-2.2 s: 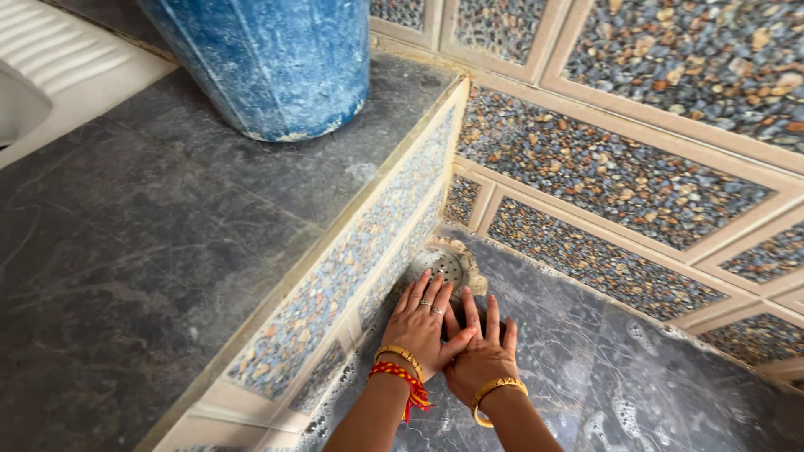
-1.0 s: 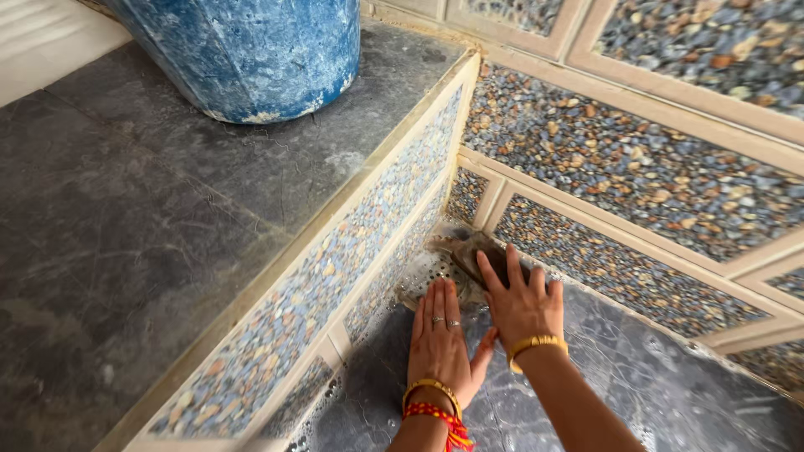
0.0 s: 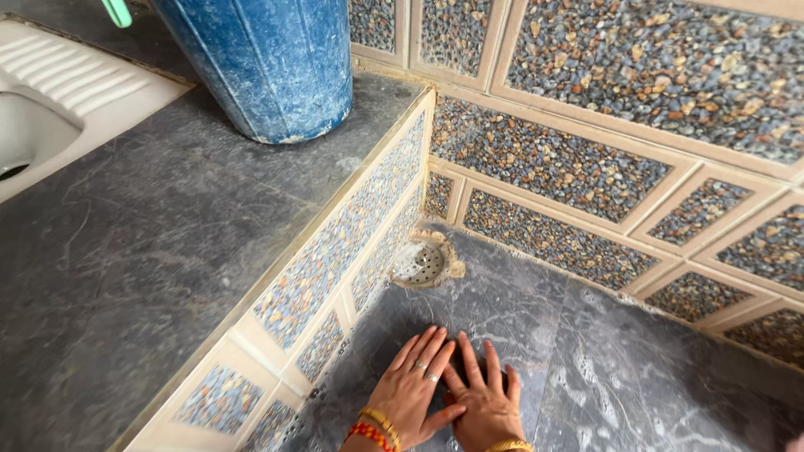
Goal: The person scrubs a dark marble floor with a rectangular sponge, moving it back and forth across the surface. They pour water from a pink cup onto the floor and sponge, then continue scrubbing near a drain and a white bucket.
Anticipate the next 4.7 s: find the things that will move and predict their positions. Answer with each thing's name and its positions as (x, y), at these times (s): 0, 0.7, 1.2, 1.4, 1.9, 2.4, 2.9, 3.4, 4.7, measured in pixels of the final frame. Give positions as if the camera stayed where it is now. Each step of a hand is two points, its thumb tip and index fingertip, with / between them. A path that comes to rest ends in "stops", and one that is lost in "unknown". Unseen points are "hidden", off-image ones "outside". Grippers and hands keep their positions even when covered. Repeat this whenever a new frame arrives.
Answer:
dark rectangular sponge: (452, 374) (419, 316) (400, 358) (388, 402) (433, 394) (481, 305) (491, 404) (484, 343) (579, 444)
left hand: (465, 407)/(445, 339) (438, 333)/(416, 286) (424, 377)/(398, 318) (411, 439)/(379, 370) (467, 433)/(416, 367) (504, 325)/(469, 273) (526, 445)/(475, 373) (510, 366)/(463, 315) (562, 433)/(566, 408)
right hand: (451, 399)/(443, 355) (412, 343)/(410, 305) (411, 384)/(394, 339) (401, 443)/(377, 394) (445, 439)/(418, 399) (480, 330)/(466, 297) (500, 441)/(468, 397) (488, 372)/(461, 343) outside/(561, 440)

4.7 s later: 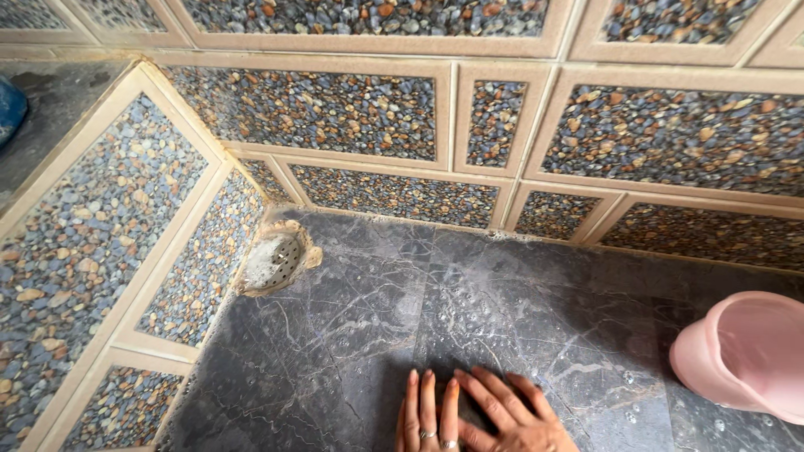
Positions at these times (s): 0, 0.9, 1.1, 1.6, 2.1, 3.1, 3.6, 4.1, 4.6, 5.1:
dark rectangular sponge: (467, 407) (547, 265) (574, 283) (645, 308) (540, 269) (519, 266) (464, 305) (575, 282) (589, 289) (448, 350)
left hand: (446, 403)/(446, 374) (586, 305)/(528, 234) (612, 328)/(555, 252) (686, 357)/(622, 275) (566, 306)/(521, 242) (544, 301)/(501, 241) (475, 355)/(431, 287) (603, 338)/(549, 257) (609, 332)/(568, 256) (471, 393)/(434, 319)
right hand: (471, 438)/(447, 410) (537, 293)/(522, 269) (563, 311)/(554, 284) (630, 337)/(624, 298) (528, 296)/(518, 265) (507, 290)/(498, 259) (449, 341)/(431, 305) (569, 306)/(558, 281) (571, 315)/(572, 278) (440, 380)/(427, 333)

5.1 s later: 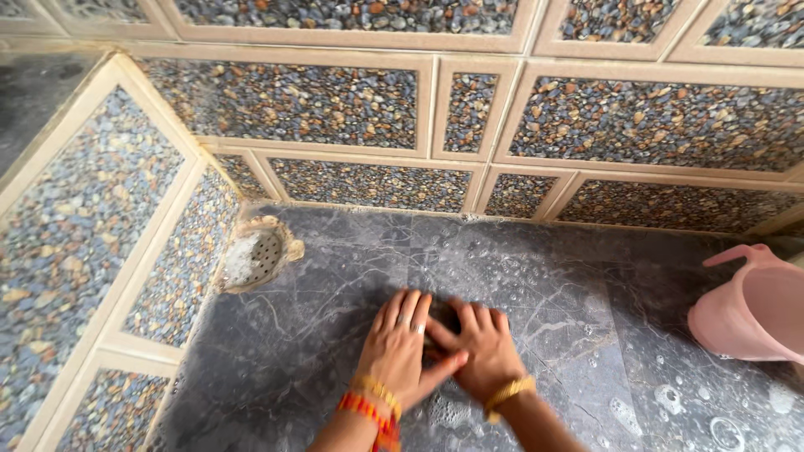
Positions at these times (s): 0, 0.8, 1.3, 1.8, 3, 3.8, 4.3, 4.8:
dark rectangular sponge: (440, 321) (443, 291) (381, 343) (349, 396) (217, 450) (360, 325) (431, 417) (512, 270)
left hand: (464, 357)/(424, 294) (466, 305)/(435, 255) (402, 352)/(375, 300) (360, 415)/(324, 356) outside/(187, 433) (372, 326)/(345, 297) (462, 449)/(414, 377) (535, 290)/(494, 243)
right hand: (433, 351)/(418, 308) (434, 314)/(418, 276) (379, 376)/(363, 326) (345, 428)/(325, 387) outside (356, 357)/(340, 313) (436, 443)/(406, 407) (510, 307)/(495, 268)

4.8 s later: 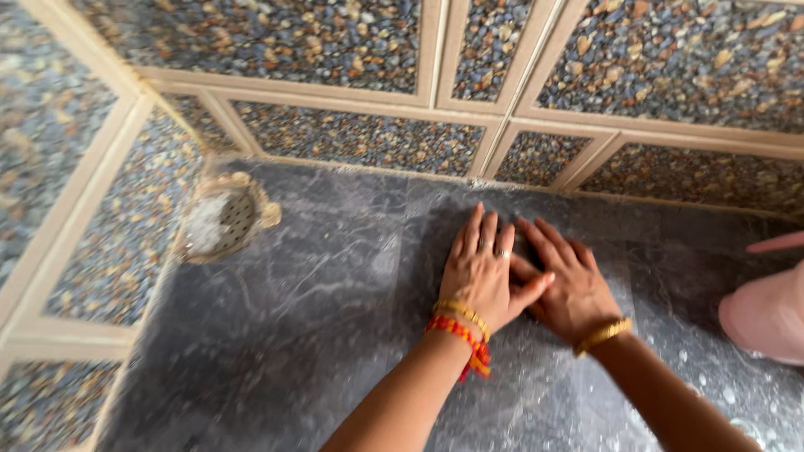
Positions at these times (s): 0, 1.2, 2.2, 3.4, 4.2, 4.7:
dark rectangular sponge: (523, 254) (585, 258) (532, 289) (585, 353) (616, 445) (571, 403)
left hand: (550, 277)/(503, 222) (616, 268)/(556, 220) (556, 304)/(505, 252) (621, 379)/(553, 310) outside/(517, 366) (489, 413)/(484, 323)
right hand: (518, 294)/(503, 251) (576, 281)/(566, 247) (528, 317)/(515, 283) (581, 387)/(567, 341) (548, 425)/(548, 370) (547, 384)/(539, 342)

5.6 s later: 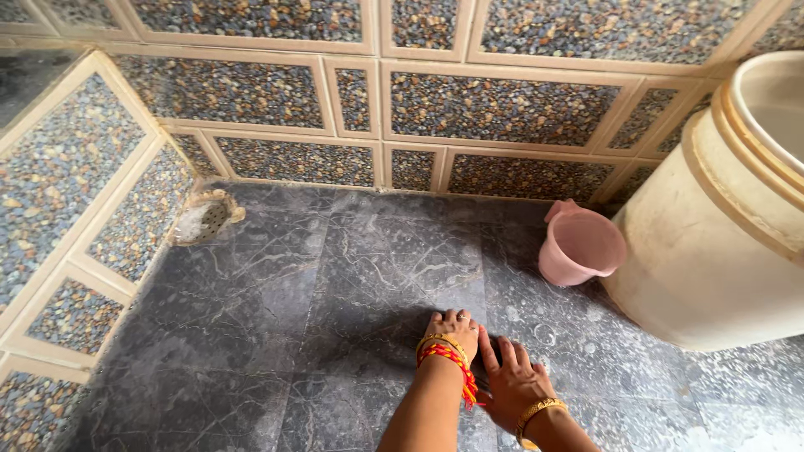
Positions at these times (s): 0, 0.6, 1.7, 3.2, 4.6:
dark rectangular sponge: (482, 359) (398, 378) (386, 338) (323, 387) (218, 447)
left hand: (470, 339)/(467, 326) (380, 394)/(391, 329) (388, 366)/(368, 302) (321, 401)/(313, 350) outside/(213, 398)
right hand: (474, 396)/(485, 330) (383, 428)/(403, 354) (382, 384)/(382, 318) (311, 402)/(312, 348) outside/(221, 409)

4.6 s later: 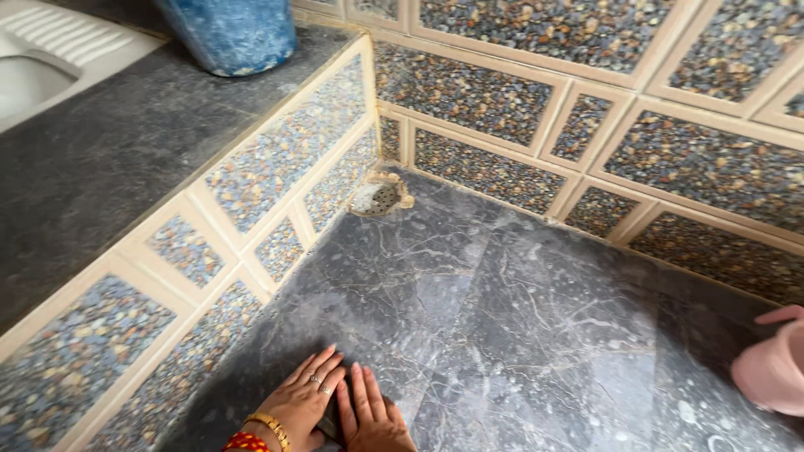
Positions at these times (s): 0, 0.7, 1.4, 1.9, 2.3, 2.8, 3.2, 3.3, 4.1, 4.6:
dark rectangular sponge: (334, 412) (342, 329) (254, 405) (249, 433) (264, 387) (262, 418) (280, 430) (289, 419) (360, 325) (366, 389)
left hand: (320, 434)/(341, 365) (335, 334)/(342, 303) (247, 415)/(255, 379) (240, 434)/(247, 401) (255, 382)/(262, 346) (256, 418)/(255, 391) (266, 426)/(266, 403) (280, 420)/(278, 392) (355, 322)/(355, 292) (360, 394)/(355, 355)
right hand: (342, 426)/(344, 378) (342, 359)/(341, 313) (249, 414)/(240, 374) (240, 432)/(236, 406) (269, 407)/(265, 370) (272, 426)/(265, 393) (272, 444)/(269, 420) (290, 443)/(281, 412) (360, 348)/(360, 305) (370, 409)/(363, 369)

